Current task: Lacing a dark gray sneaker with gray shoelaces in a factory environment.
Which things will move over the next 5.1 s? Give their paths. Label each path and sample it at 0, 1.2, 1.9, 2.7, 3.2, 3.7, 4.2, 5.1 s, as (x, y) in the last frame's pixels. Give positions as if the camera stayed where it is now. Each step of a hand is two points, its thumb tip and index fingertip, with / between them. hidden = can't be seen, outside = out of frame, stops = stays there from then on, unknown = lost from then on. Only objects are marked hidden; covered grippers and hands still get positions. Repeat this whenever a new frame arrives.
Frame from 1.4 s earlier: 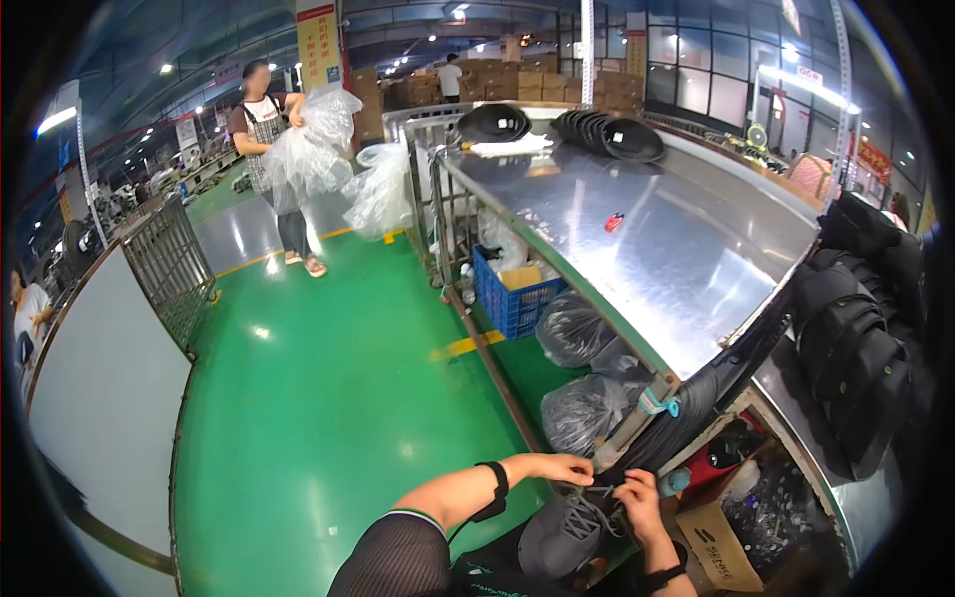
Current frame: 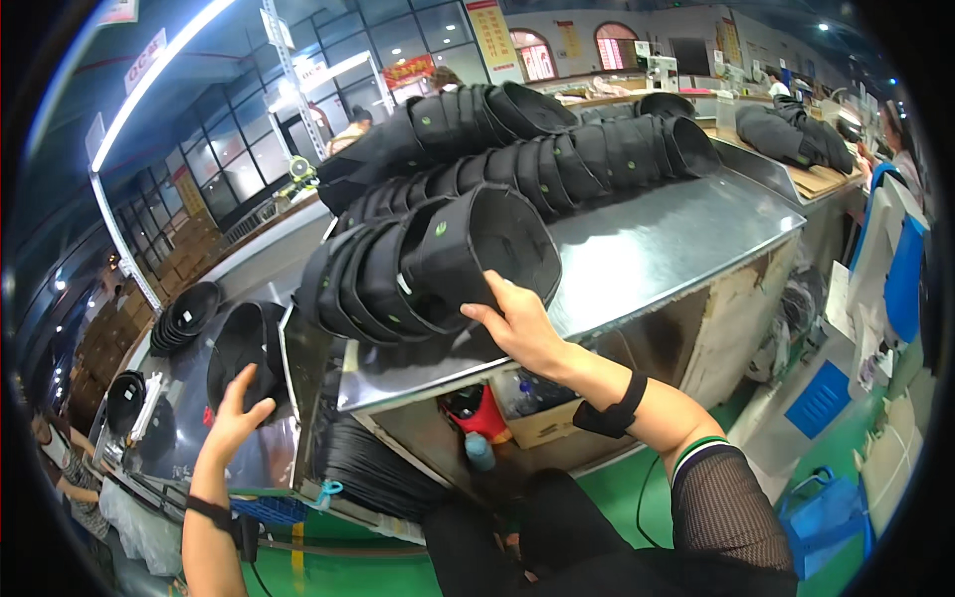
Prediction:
dark gray sneaker upper with green accents: (480, 257) (467, 567) (460, 572) stops
gray shoelace: hidden hidden (378, 470) outside outside outside outside outside
left hand: (269, 405)/(251, 368) (418, 554)/(410, 546) (417, 552)/(383, 549) outside outside (444, 592)/(447, 593) (445, 591)/(441, 594) (434, 579)/(426, 573)
right hand: (467, 315)/(476, 280) (444, 549)/(446, 522) (408, 479)/(405, 481) (644, 391)/(639, 383) (522, 538)/(511, 537) (479, 566)/(485, 564) (478, 566)/(481, 564) (468, 561)/(466, 552)

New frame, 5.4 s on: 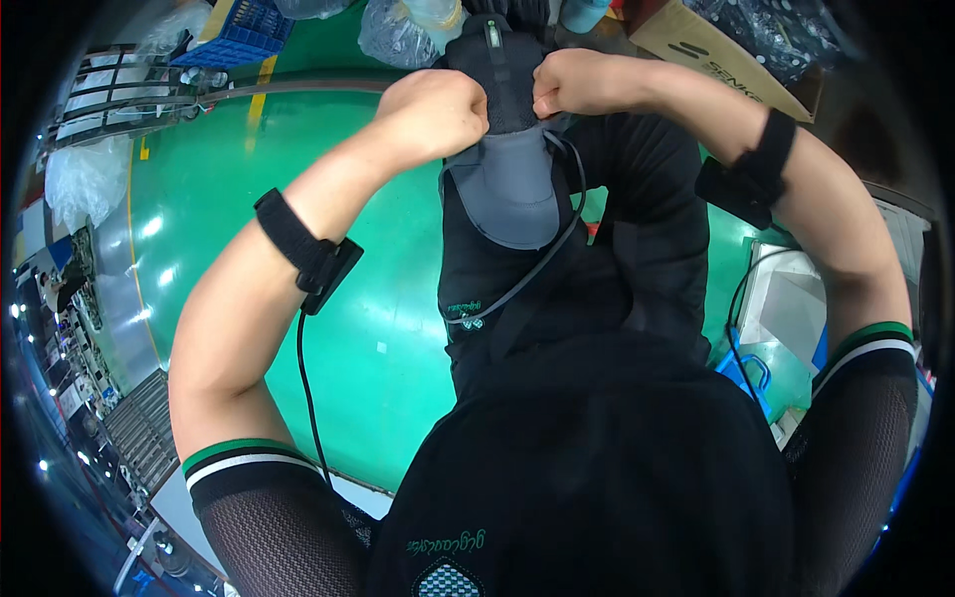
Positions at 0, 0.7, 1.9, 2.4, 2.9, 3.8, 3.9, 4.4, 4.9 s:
gray shoelace: (543, 264) (541, 262) (521, 278) (524, 244) (532, 134) (510, 150) (513, 150) (510, 147) (494, 158)
left hand: (485, 126)/(471, 124) (480, 133)/(470, 135) (444, 235)/(439, 231) (533, 305)/(538, 237) (226, 204)/(231, 177) (453, 159)/(451, 160) (453, 156)/(448, 158) (473, 143)/(475, 128) (457, 156)/(447, 151)
right hand: (536, 112)/(540, 113) (538, 118)/(536, 114) (497, 129)/(480, 131) unknown

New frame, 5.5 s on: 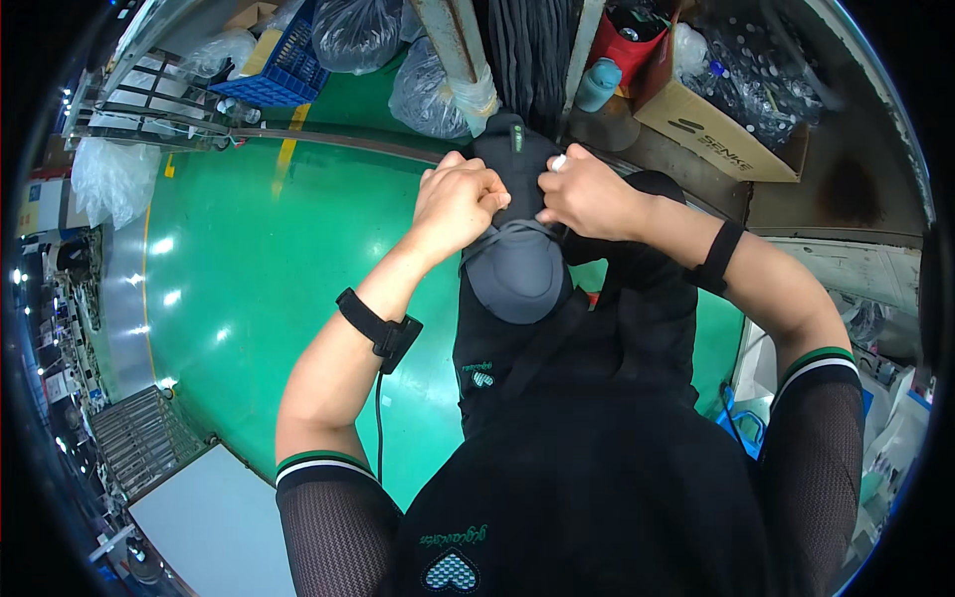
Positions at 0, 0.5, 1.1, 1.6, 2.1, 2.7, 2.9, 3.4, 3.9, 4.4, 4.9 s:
dark gray sneaker upper with green accents: (515, 224) (512, 229) (515, 221) (515, 221) (515, 221) (514, 224) (515, 222) (516, 221) (524, 220) (536, 219) (534, 226)
gray shoelace: (516, 228) (499, 228) (524, 216) (521, 222) (518, 223) (519, 223) (520, 222) (518, 224) (538, 224) (549, 219) (545, 219)
left hand: (502, 203)/(493, 206) (491, 194)/(489, 199) (271, 225)/(281, 213) (465, 224)/(468, 220) (461, 226)/(457, 229) (478, 201)/(469, 215) (480, 205)/(462, 211) (475, 216)/(467, 206) (497, 182)/(508, 171) (504, 182)/(517, 151) (522, 197)/(524, 177)
right hand: (554, 221)/(561, 209) (515, 243)/(522, 239) (749, 162)/(738, 155) (565, 207)/(565, 207) (572, 205)/(575, 205) (569, 202)/(573, 199) (572, 204)/(573, 194) (563, 209)/(565, 197) (514, 364)/(520, 355) (555, 280)/(549, 270) (570, 211)/(568, 209)

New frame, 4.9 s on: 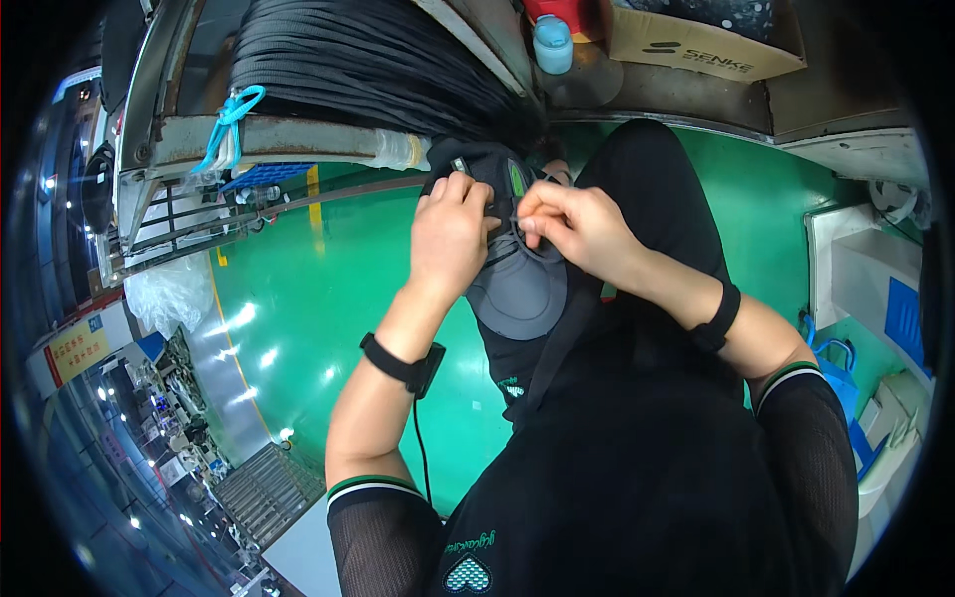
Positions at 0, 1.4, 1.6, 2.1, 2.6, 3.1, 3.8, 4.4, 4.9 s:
dark gray sneaker upper with green accents: (507, 246) (486, 245) stops
gray shoelace: (512, 239) (476, 224) (476, 228) (498, 230) (506, 227) (510, 226) (494, 235) stops
left hand: (487, 222)/(478, 204) (386, 247)/(386, 244) (308, 301)/(311, 306) (477, 260)/(472, 245) (479, 237)/(468, 240) (486, 251)/(464, 250) (429, 242)/(426, 233) (430, 240)/(421, 245) (441, 229)/(431, 223)
right hand: (529, 224)/(528, 223) (560, 124)/(558, 122) (760, 64)/(755, 61) (534, 248)/(529, 238) (524, 240)/(536, 235) (701, 140)/(684, 123) (533, 193)/(537, 197) (535, 187)/(532, 184) (530, 177)/(498, 172)

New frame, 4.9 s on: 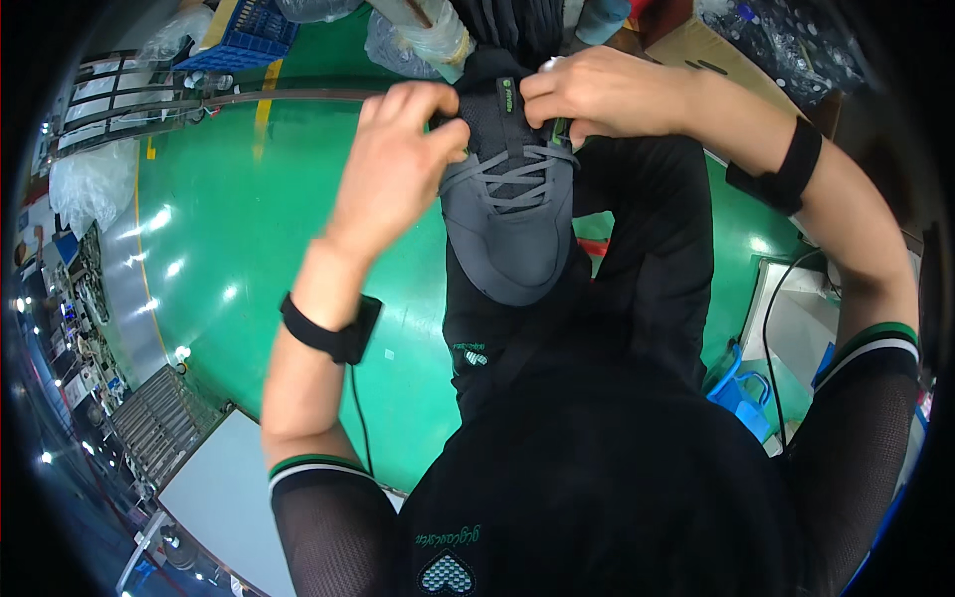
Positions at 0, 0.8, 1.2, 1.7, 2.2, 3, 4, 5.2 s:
dark gray sneaker upper with green accents: (507, 182) (505, 181) (507, 183) (485, 188) (490, 188) (495, 167) (505, 178) (508, 185)
gray shoelace: (513, 179) (520, 179) (522, 177) (496, 181) (491, 180) (519, 176) (512, 168) (508, 173)
left hand: (458, 150)/(452, 138) (463, 158)/(448, 171) (440, 179)/(446, 171) (454, 166)/(440, 124) (460, 159)/(436, 98) (594, 228)/(601, 202) (439, 149)/(436, 154) (444, 151)/(436, 132)
right hand: (573, 130)/(546, 111) (534, 116)/(541, 120) (577, 135)/(579, 139) (500, 155)/(494, 147) (481, 154)/(471, 142) (668, 215)/(655, 232) (571, 131)/(574, 135) (483, 91)/(494, 101)

